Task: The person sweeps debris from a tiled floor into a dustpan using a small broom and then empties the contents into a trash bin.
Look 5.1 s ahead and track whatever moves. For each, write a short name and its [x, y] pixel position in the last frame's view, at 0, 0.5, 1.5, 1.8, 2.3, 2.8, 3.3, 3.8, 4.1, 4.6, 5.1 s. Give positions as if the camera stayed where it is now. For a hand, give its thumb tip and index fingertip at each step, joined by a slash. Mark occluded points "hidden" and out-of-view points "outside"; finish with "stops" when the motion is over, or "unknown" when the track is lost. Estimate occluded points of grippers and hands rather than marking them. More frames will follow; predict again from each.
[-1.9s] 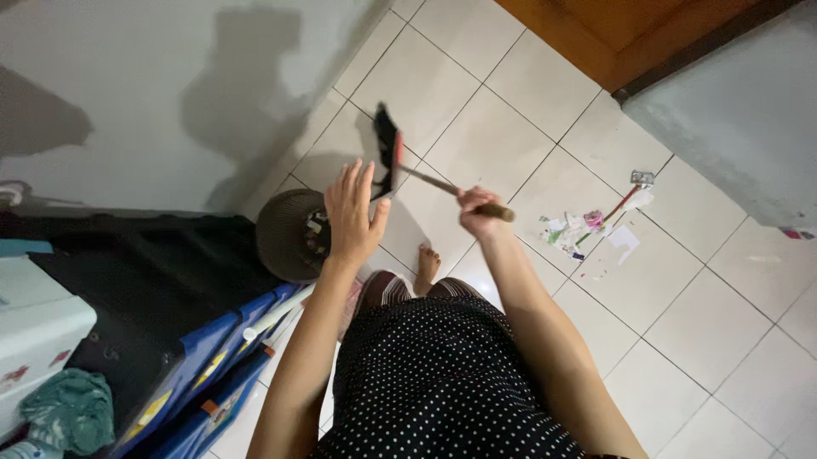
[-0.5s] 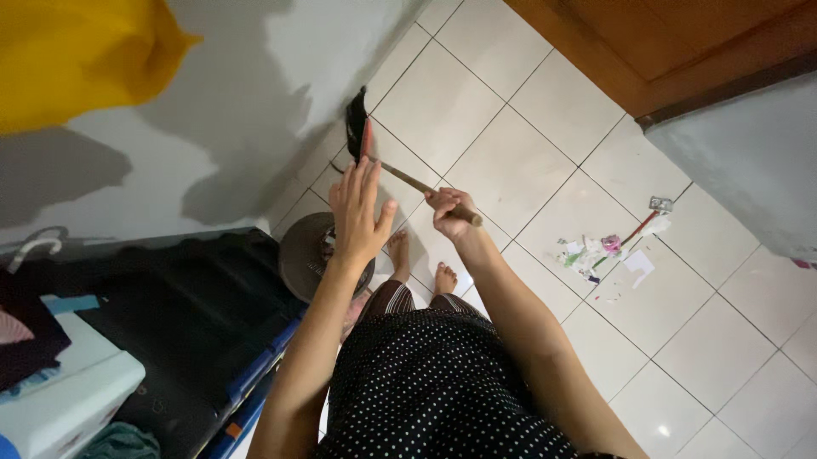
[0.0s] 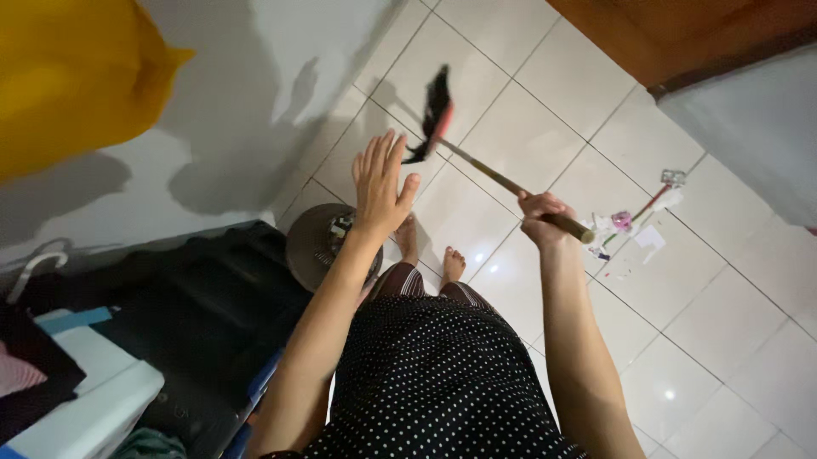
small broom with black bristles and wooden handle: [466, 157] [519, 149] [423, 91] [475, 97] [543, 175] [512, 178] [461, 179] [561, 206] [584, 199] [517, 104] [442, 45]
left hand: [417, 174]/[401, 135] [420, 154]/[406, 113] [389, 134]/[378, 93] [406, 141]/[396, 100] [456, 161]/[456, 119] [451, 173]/[450, 132] [464, 183]/[462, 141] [506, 192]/[504, 146] [515, 193]/[512, 149] [503, 126]/[499, 81] [444, 37]/outside
right hand: [542, 194]/[523, 189] [511, 182]/[506, 178] [464, 126]/[455, 121] [517, 145]/[504, 138] [564, 208]/[559, 203] [514, 209]/[508, 210] [510, 201]/[493, 194] [603, 238]/[583, 231] [576, 219]/[574, 224] [532, 161]/[528, 159] [483, 87]/[472, 82]

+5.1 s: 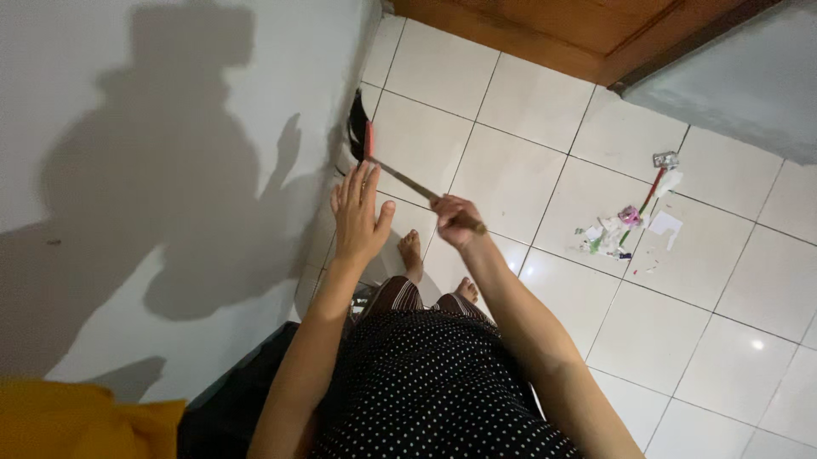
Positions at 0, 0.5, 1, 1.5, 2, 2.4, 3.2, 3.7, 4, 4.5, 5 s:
small broom with black bristles and wooden handle: [396, 175] [455, 159] [393, 110] [413, 116] [398, 83] [384, 84] [396, 82] [444, 97] [398, 88] [450, 98] [511, 137]
left hand: [391, 201]/[374, 167] [390, 172]/[379, 140] [376, 161]/[364, 128] [373, 151]/[361, 118] [366, 149]/[352, 114] [363, 148]/[349, 115] [366, 145]/[353, 112] [388, 147]/[378, 113] [394, 152]/[384, 116] [400, 157]/[392, 122] [432, 173]/[429, 136]
right hand: [444, 196]/[433, 196] [500, 194]/[490, 191] [419, 162]/[410, 162] [444, 153]/[437, 153] [415, 131]/[406, 133] [413, 110]/[410, 112] [435, 120]/[428, 118] [444, 146]/[438, 141] [428, 127]/[422, 128] [490, 139]/[479, 134] [544, 186]/[532, 176]

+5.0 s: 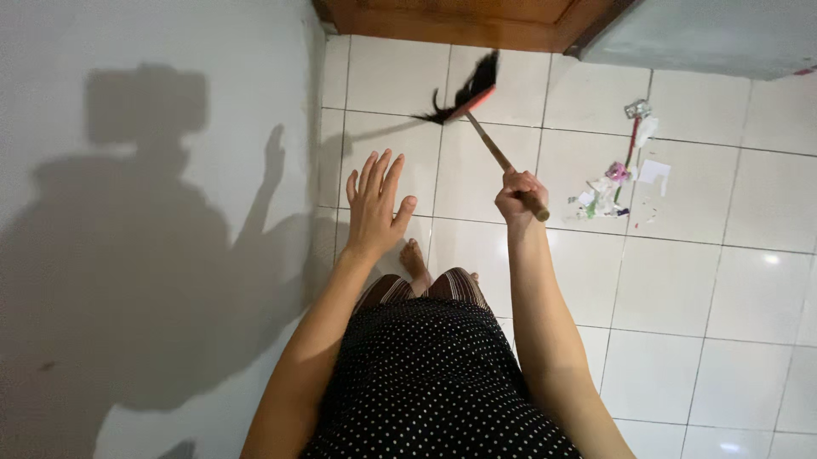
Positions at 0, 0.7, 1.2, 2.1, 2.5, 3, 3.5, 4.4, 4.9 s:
small broom with black bristles and wooden handle: [483, 134] [411, 138] [470, 128] [587, 180] [525, 170] [497, 180] [563, 207] [488, 230] [600, 248]
left hand: [414, 196]/[401, 159] [430, 207]/[418, 170] [441, 200]/[429, 164] [520, 228]/[508, 186] [511, 235]/[498, 194] [482, 245]/[463, 206] [469, 251]/[452, 211] [490, 240]/[476, 200] [550, 257]/[543, 213]
right hand: [527, 173]/[513, 167] [448, 183]/[442, 185] [511, 172]/[503, 171] [592, 212]/[588, 215] [546, 235]/[542, 238] [550, 223]/[541, 220] [573, 242]/[570, 243] [553, 249]/[532, 243] [633, 280]/[621, 274]

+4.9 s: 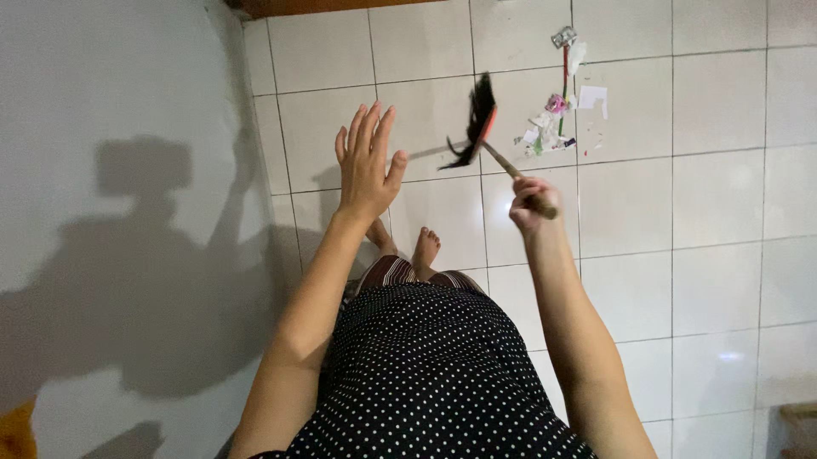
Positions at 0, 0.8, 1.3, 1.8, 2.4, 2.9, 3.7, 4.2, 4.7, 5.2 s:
small broom with black bristles and wooden handle: [495, 154] [433, 195] [496, 199] [548, 164] [454, 86] [475, 33] outside [527, 2] outside [521, 30]
left hand: [406, 150]/[392, 110] [438, 167]/[425, 127] [470, 162]/[458, 121] [493, 162]/[482, 120] [475, 88]/[467, 45] outside outside outside outside outside
right hand: [530, 177]/[520, 175] [483, 198]/[468, 200] [570, 211]/[554, 212] [557, 191]/[552, 191] [481, 126]/[472, 127] [516, 77]/[504, 73] [521, 21]/[511, 10] [536, 68]/[526, 58] [514, 40]/[504, 33] [546, 97]/[535, 87]

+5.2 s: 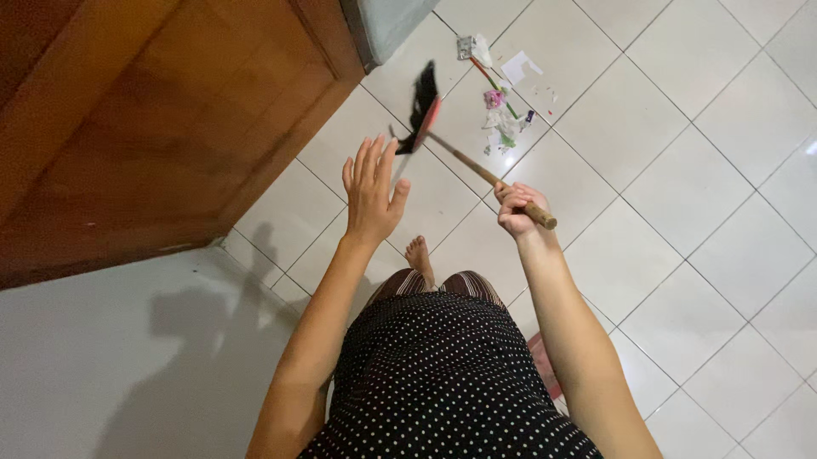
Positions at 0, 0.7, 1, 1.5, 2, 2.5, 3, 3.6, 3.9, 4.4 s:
small broom with black bristles and wooden handle: [452, 150] [491, 214] [520, 232] [533, 184] [584, 267] [580, 209] [589, 202] [534, 202] [541, 182] [543, 243]
pile of paper scraps and debris with pink flower: [499, 99] [499, 99] [499, 99] [499, 99] [499, 99] [593, 147] [618, 141] [592, 142] stops
left hand: [407, 179]/[393, 142] [479, 215]/[464, 176] [488, 238]/[471, 198] [487, 253]/[471, 216] [556, 257]/[545, 215] [539, 261]/[524, 220] [532, 256]/[513, 214] [508, 264]/[488, 225] [493, 268]/[470, 228] [513, 265]/[495, 225]
right hand: [514, 183]/[500, 184] [556, 242]/[535, 245] [559, 250]/[546, 251] [540, 225]/[536, 227] [620, 294]/[611, 296] [599, 257]/[598, 265] [610, 262]/[602, 265] [553, 236]/[551, 240] [553, 240]/[549, 241] [572, 267]/[570, 271]

